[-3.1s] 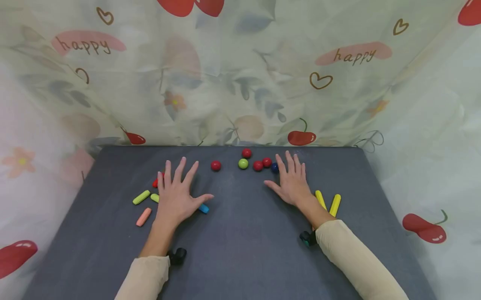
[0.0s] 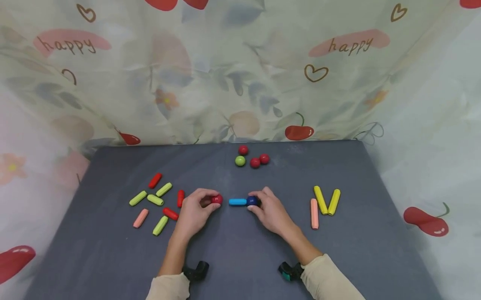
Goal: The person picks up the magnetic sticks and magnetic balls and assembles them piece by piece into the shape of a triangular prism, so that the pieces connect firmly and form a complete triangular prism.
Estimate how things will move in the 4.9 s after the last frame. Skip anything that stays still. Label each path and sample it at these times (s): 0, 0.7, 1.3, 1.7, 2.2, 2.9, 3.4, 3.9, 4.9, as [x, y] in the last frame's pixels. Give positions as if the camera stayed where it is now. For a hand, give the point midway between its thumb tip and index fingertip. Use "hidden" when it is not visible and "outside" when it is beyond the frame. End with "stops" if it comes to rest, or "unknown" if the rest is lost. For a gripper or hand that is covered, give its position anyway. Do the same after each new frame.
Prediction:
blue magnetic stick: [238, 202] [236, 204] [236, 204] [237, 204] [235, 204] [236, 206] [236, 205] [237, 210] [232, 192]
dark blue magnetic ball: [252, 201] [251, 202] [251, 203] [251, 202] [251, 202] [251, 204] [251, 203] [251, 214] [227, 204]
red magnetic ball: [216, 200] [222, 205] [221, 205] [223, 206] [221, 204] [221, 206] [222, 206] [222, 205] [239, 181]
red magnetic stick: [180, 197] [197, 190] [211, 184] [228, 188] [226, 193] [225, 193] [226, 193] [231, 194] [248, 190]
green magnetic ball: [240, 161] [240, 161] [240, 161] [240, 161] [240, 161] [238, 170] [237, 177] [239, 183] [258, 200]
left hand: [221, 197] [197, 190] [210, 178] [229, 182] [226, 199] [225, 202] [225, 202] [226, 200] [177, 207]
right hand: [248, 200] [247, 200] [247, 200] [248, 200] [246, 197] [237, 165] [237, 177] [238, 182] [255, 197]

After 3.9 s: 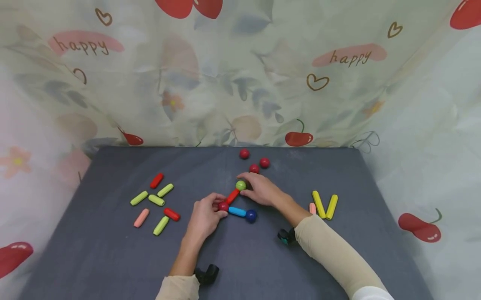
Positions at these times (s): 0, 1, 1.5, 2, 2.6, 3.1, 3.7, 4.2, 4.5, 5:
blue magnetic stick: [238, 212] [234, 193] stops
dark blue magnetic ball: [251, 216] [227, 206] [227, 205] [230, 200] [231, 203] stops
red magnetic ball: [223, 207] [241, 183] stops
red magnetic stick: [232, 196] [249, 192] stops
green magnetic ball: [240, 185] [258, 202] stops
red magnetic stick: [172, 214] [173, 214] [191, 196] [244, 201] stops
light green magnetic stick: [161, 225] [161, 225] [161, 225] [161, 225] [161, 225] [161, 225] [164, 219] [184, 201] [221, 196] [227, 198]
left hand: [227, 202] [179, 207] [193, 196] [242, 199] [242, 201] [233, 200] [173, 209] [188, 198] [223, 193] [232, 197]
right hand: [239, 185] [255, 200] stops

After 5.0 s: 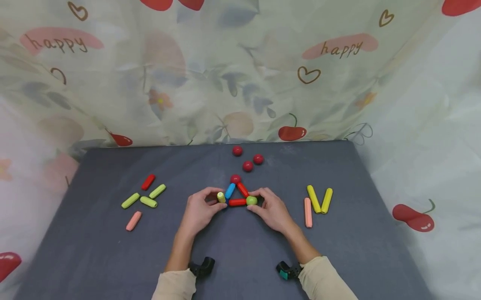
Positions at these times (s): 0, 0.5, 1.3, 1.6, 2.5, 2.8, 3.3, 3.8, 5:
blue magnetic stick: [230, 191] [229, 193] [229, 193] [234, 192] [246, 191] [250, 190] [251, 191] [249, 189] [253, 191]
dark blue magnetic ball: [223, 204] hidden hidden hidden [234, 188] [245, 182] stops
red magnetic ball: [236, 179] [235, 180] [235, 180] [242, 183] [259, 193] [262, 200] [262, 200] hidden [262, 199]
red magnetic stick: [243, 190] [243, 190] hidden hidden [249, 204] stops
green magnetic ball: [252, 201] [252, 201] hidden hidden [240, 214] [235, 204] stops
red magnetic stick: [238, 203] [237, 202] [237, 202] [237, 201] [236, 199] [239, 191] stops
light green magnetic stick: [221, 197] [221, 197] [222, 196] [223, 199] [232, 184] [243, 176] stops
red magnetic ball: [248, 166] [247, 166] [228, 183] [221, 190] [229, 176] [243, 167] [247, 169] stops
short pink magnetic stick: [134, 221] [134, 221] [134, 221] [134, 221] [134, 221] [134, 221] [134, 221] hidden [184, 193]
left hand: [226, 196] [227, 197] [226, 196] [226, 196] [240, 210] [237, 202] [192, 192] [150, 200] [190, 191]
right hand: [248, 200] [245, 165] [225, 181] [218, 185] [251, 190] [254, 197] [253, 198] [251, 192] [255, 197]

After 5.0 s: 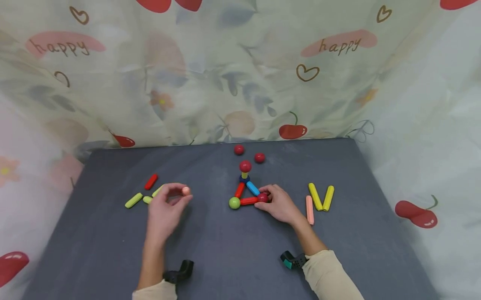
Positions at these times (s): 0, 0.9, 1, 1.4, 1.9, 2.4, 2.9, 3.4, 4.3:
blue magnetic stick: [253, 188] [247, 187] [247, 187] [247, 187] [247, 187] [247, 187] [247, 187] [242, 180] [235, 183]
dark blue magnetic ball: [244, 178] [237, 182] [237, 182] [237, 182] [237, 182] [237, 182] [237, 182] [230, 188] [229, 197]
red magnetic ball: [263, 197] [262, 200] [262, 200] [262, 200] [262, 200] [262, 200] [262, 200] [251, 172] [240, 171]
red magnetic stick: [249, 201] [244, 200] [244, 200] [244, 200] [244, 200] [244, 200] [244, 200] [254, 182] [246, 183]
green magnetic ball: [234, 203] [233, 205] [233, 205] [233, 205] [233, 205] [233, 205] [233, 205] [257, 197] [256, 193]
light green magnetic stick: [244, 175] [238, 177] [238, 177] [238, 177] [238, 177] [238, 177] [238, 177] [230, 183] [229, 192]
red magnetic ball: [245, 167] [238, 168] [238, 168] [238, 168] [238, 168] [238, 168] [238, 168] [231, 175] [227, 184]
short pink magnetic stick: [186, 192] [234, 199] [234, 199] [232, 198] [232, 198] [232, 200] [245, 196] [258, 193] [259, 187]
red magnetic ball: [259, 157] [259, 157] [259, 157] [261, 165] [238, 180] [232, 193] [252, 194] [259, 186] [261, 178]
left hand: [191, 190] [237, 199] [236, 199] [235, 199] [236, 199] [236, 199] [235, 203] [233, 184] [233, 190]
right hand: [256, 196] [258, 166] [256, 160] [256, 162] [238, 179] [235, 191] [261, 191] [257, 196] [291, 199]

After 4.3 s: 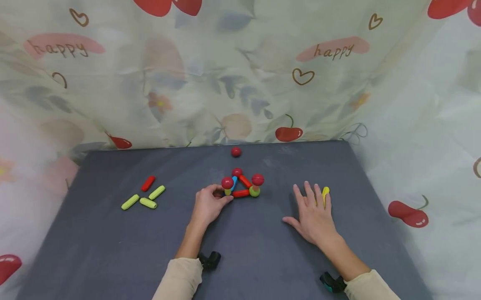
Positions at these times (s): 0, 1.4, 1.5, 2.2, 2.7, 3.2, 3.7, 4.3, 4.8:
red magnetic stick: [245, 182] [241, 179] [241, 179] [238, 178] [235, 178] [235, 181] [238, 181] stops
long pink magnetic stick: hidden [241, 160] [238, 168] [237, 183] [241, 187] stops
light green magnetic stick: [148, 203] [148, 203] [148, 203] [148, 203] [148, 203] [148, 203] [149, 205] [150, 208] [173, 189]
left hand: [230, 191] [229, 192] [229, 191] [229, 192] [229, 192] [228, 191] [168, 188] [160, 204] [179, 188]
right hand: [288, 200] [241, 164] [238, 169] [238, 184] [246, 181] [251, 188] stops

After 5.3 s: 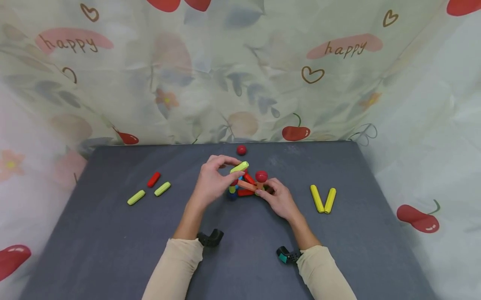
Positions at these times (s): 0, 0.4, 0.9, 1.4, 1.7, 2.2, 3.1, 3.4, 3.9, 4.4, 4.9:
blue magnetic stick: hidden hidden hidden hidden [253, 185] [258, 194] [261, 194] [261, 194] [261, 194] [269, 194] [270, 195]
dark blue magnetic ball: [232, 196] [231, 192] [229, 188] [228, 183] hidden hidden hidden hidden hidden hidden hidden
red magnetic ball: [243, 171] [243, 171] [243, 171] [253, 175] [263, 192] [250, 206] [252, 205] [252, 205] [253, 206] [258, 204] [261, 205]
red magnetic stick: [249, 178] hidden hidden hidden [251, 198] [244, 194] [247, 192] [247, 191] [246, 186] [254, 189] [256, 190]
green magnetic ball: hidden hidden hidden [247, 200] [243, 193] [237, 182] [243, 180] [242, 180] [242, 180] [251, 179] [252, 179]
red magnetic stick: [245, 193] [245, 193] [245, 193] [238, 191] [243, 189] [252, 184] [257, 183] [256, 183] [256, 183] [265, 183] [266, 183]
light green magnetic stick: [232, 189] [231, 186] [230, 182] [228, 177] [242, 178] [265, 181] [271, 179] [271, 179] [271, 179] [280, 180] [281, 180]
red magnetic ball: [233, 182] [233, 180] [232, 178] [229, 168] [245, 165] [267, 173] [274, 171] [273, 171] [274, 170] [283, 172] [284, 172]
short pink magnetic stick: [260, 184] [260, 184] [260, 185] [250, 195] [240, 200] [238, 178] [243, 174] [244, 174] [243, 174] [253, 172] [254, 172]
red magnetic ball: [262, 176] [262, 176] [261, 177] [252, 186] [241, 192] [238, 171] [244, 165] [244, 165] [244, 165] [254, 164] [256, 163]
long pink magnetic stick: [247, 185] [249, 187] [249, 188] [240, 186] [244, 183] [251, 179] [256, 177] [256, 176] [256, 176] [266, 176] [267, 177]
light green magnetic stick: [240, 167] [247, 175] [246, 178] [241, 176] [243, 178] [253, 172] [258, 168] [259, 167] [259, 167] [269, 167] [270, 168]
light green magnetic stick: [162, 188] [162, 188] [162, 188] [162, 188] [162, 188] [162, 188] [168, 187] [199, 181] [253, 197] [260, 197] [262, 197]
left hand: [242, 168] [249, 172] [244, 174] [241, 194] [243, 193] [235, 187] [169, 184] [204, 179] [256, 195] [241, 182] [239, 147]
right hand: [257, 188] [257, 188] [256, 187] [249, 199] [258, 187] [264, 181] [266, 181] [266, 181] [266, 180] [274, 183] [276, 183]

